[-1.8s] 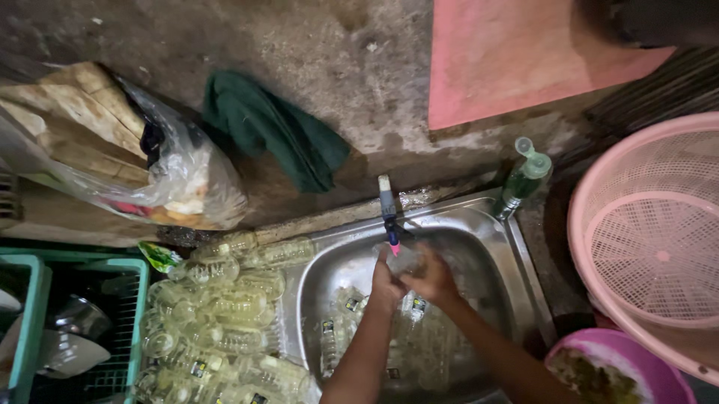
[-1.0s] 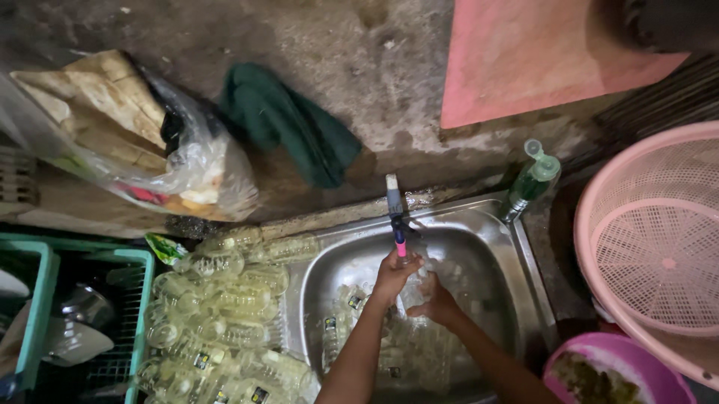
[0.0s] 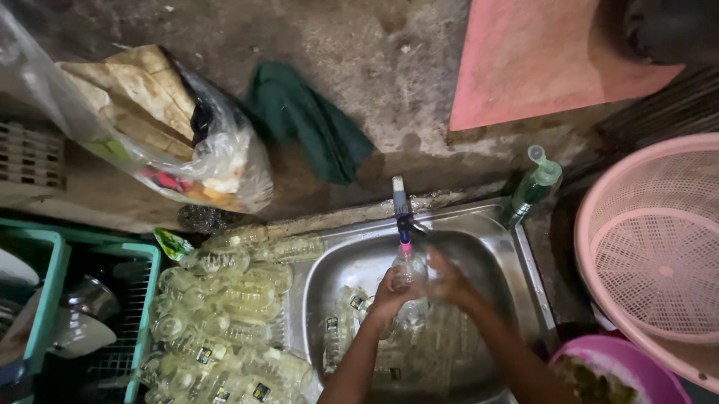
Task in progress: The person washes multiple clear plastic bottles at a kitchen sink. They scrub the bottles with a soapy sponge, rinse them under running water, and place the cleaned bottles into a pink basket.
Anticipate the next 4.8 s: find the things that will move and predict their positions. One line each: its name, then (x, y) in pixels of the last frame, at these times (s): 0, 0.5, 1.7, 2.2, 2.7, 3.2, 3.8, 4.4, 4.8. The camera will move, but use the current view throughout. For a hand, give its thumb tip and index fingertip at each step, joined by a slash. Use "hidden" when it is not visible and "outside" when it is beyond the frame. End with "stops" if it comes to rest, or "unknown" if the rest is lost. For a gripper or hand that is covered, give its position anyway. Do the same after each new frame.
clear plastic bottle: (411, 290) (409, 288) (374, 337) (368, 358) (417, 323) (473, 365) (589, 340) (620, 344) (655, 345)
left hand: (421, 293)/(408, 268) (421, 291)/(405, 266) (359, 361)/(337, 323) (356, 327)/(373, 319) (370, 313)/(375, 292) (446, 304)/(472, 309) (564, 346)/(560, 294) (554, 284)/(584, 292) (586, 301)/(607, 285)
right hand: (414, 286)/(420, 251) (427, 233)/(422, 222) (409, 332)/(404, 324) (355, 354)/(369, 347) (478, 302)/(471, 311) (485, 389)/(504, 389) (709, 345)/(673, 325) outside outside

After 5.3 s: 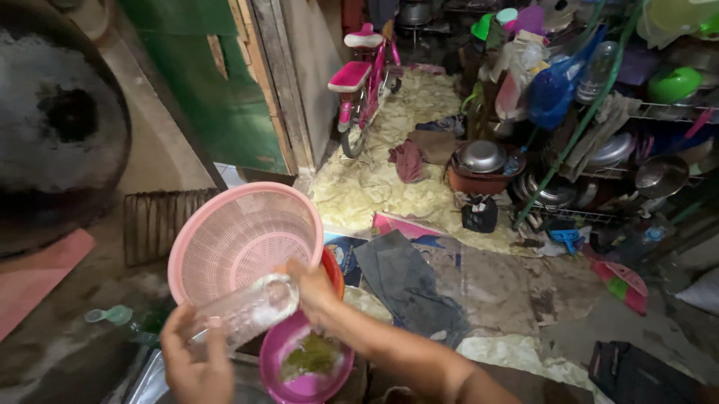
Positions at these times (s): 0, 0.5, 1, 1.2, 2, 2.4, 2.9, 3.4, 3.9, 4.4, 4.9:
clear plastic bottle: (242, 314) (267, 315) (285, 289) (271, 286) (268, 285) (205, 337) outside outside outside outside outside
left hand: (216, 318)/(187, 302) (235, 319)/(253, 299) (279, 293)/(248, 260) (233, 298)/(226, 281) (261, 286)/(225, 258) (166, 356)/(185, 334) outside outside outside outside outside
right hand: (290, 261)/(276, 270) (263, 268)/(257, 260) (302, 263)/(293, 262) (312, 229)/(298, 236) (299, 257)/(308, 243) (225, 266)/(213, 270) (191, 333)/(177, 336) (117, 403)/outside (132, 395)/outside outside outside

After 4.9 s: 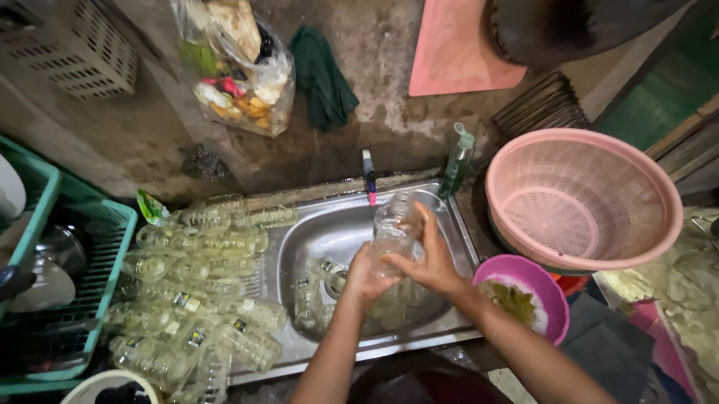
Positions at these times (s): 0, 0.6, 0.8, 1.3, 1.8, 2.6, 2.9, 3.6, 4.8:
clear plastic bottle: (395, 233) (416, 300) (408, 292) (419, 265) (432, 251) (530, 241) (535, 245) (529, 219) (529, 219)
left hand: (375, 244)/(394, 243) (374, 238)/(382, 247) (374, 241)/(381, 246) (391, 247)/(392, 228) (424, 264)/(416, 219) (438, 259)/(431, 231) (408, 256)/(401, 236) (373, 268)/(370, 261) (381, 261)/(370, 250)
right hand: (384, 254)/(416, 197) (410, 264)/(389, 277) (408, 253)/(386, 269) (430, 234)/(406, 249) (477, 217)/(440, 229) (516, 230)/(545, 216) (526, 240)/(545, 225) (430, 219)/(431, 203) (386, 193)/(384, 190)

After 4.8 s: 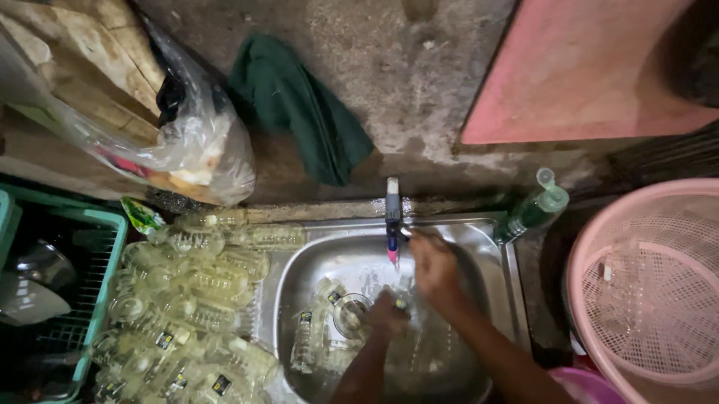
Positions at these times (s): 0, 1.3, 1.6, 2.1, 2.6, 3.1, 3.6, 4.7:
clear plastic bottle: (399, 314) (411, 310) (406, 312) (404, 311) (403, 311) (399, 307) (395, 307) (381, 329)
black faucet handle: (406, 231) (408, 244) (408, 244) (408, 244) (408, 244) (408, 244) (415, 245) (404, 276)
left hand: (409, 303)/(398, 287) (414, 265)/(410, 261) (413, 272)/(405, 264) (412, 272)/(404, 262) (410, 273)/(400, 259) (401, 335)/(392, 290) (401, 334)/(384, 292) (368, 393)/(322, 331)
right hand: (421, 251)/(418, 242) (412, 338)/(428, 294) (400, 332)/(415, 288) (397, 331)/(413, 288) (396, 330)/(410, 287) (397, 326)/(408, 290) (428, 249)/(424, 241) (407, 285)/(394, 289)

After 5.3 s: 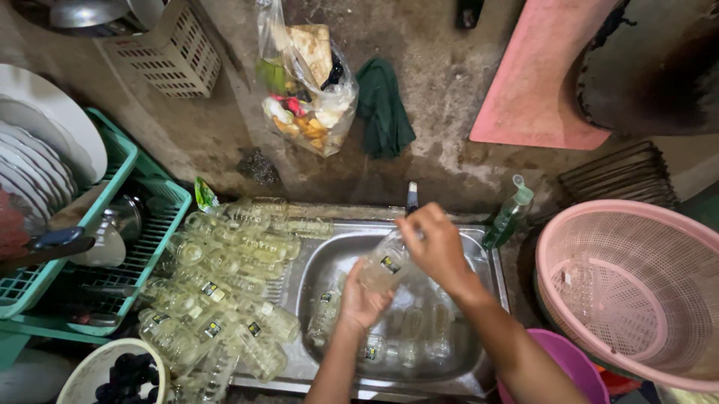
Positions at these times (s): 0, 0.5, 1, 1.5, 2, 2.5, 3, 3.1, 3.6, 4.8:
clear plastic bottle: (389, 261) (388, 257) (387, 265) (381, 250) (391, 247) (380, 246) (379, 250) (378, 250) (382, 254) (393, 277)
left hand: (358, 254)/(382, 259) (382, 258)/(372, 219) (361, 253)/(390, 258) (375, 244)/(363, 221) (347, 248)/(365, 241) (344, 245)/(343, 237) (393, 251)/(366, 215) (393, 250)/(364, 213) (392, 256)/(369, 219) (377, 271)/(387, 281)
right hand: (402, 224)/(410, 228) (411, 251)/(400, 251) (393, 232)/(394, 223) (418, 244)/(406, 240) (426, 211)/(423, 206) (427, 221)/(419, 217) (401, 258)/(390, 257) (400, 257)/(390, 257) (401, 262)/(391, 262) (429, 238)/(429, 235)

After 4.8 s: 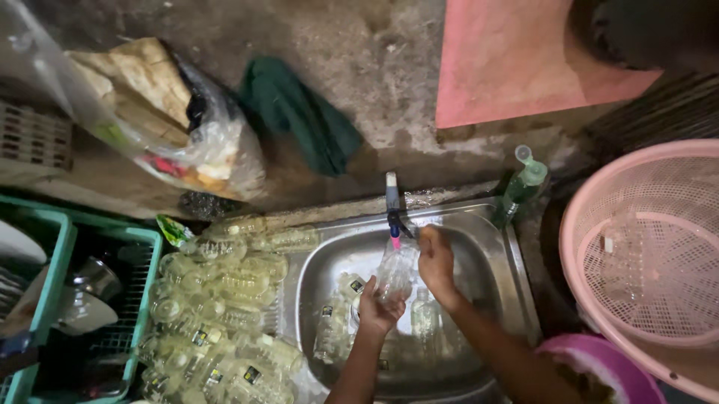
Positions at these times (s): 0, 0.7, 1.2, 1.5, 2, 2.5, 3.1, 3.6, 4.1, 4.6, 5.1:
clear plastic bottle: (393, 277) (403, 278) (404, 283) (403, 283) (404, 281) (394, 298) (380, 279) (371, 298) (381, 286) (385, 292) (374, 296)
black faucet handle: (408, 230) (405, 232) (400, 227) (400, 227) (409, 219) stops
left hand: (374, 277)/(388, 281) (386, 265)/(397, 273) (404, 299)/(400, 275) (414, 296)/(401, 269) (412, 298)/(399, 270) (399, 316)/(393, 276) (358, 293)/(334, 260) (340, 296)/(363, 281) (380, 327)/(346, 281) (389, 347)/(359, 296) (382, 342)/(351, 293)
right hand: (420, 237)/(421, 231) (414, 240)/(416, 225) (393, 262)/(394, 245) (394, 260)/(397, 242) (415, 223)/(415, 214) (390, 268)/(393, 259) (420, 252)/(411, 255) (386, 264)/(394, 255) (406, 267)/(394, 266) (392, 275)/(388, 276) (399, 282)/(391, 281)

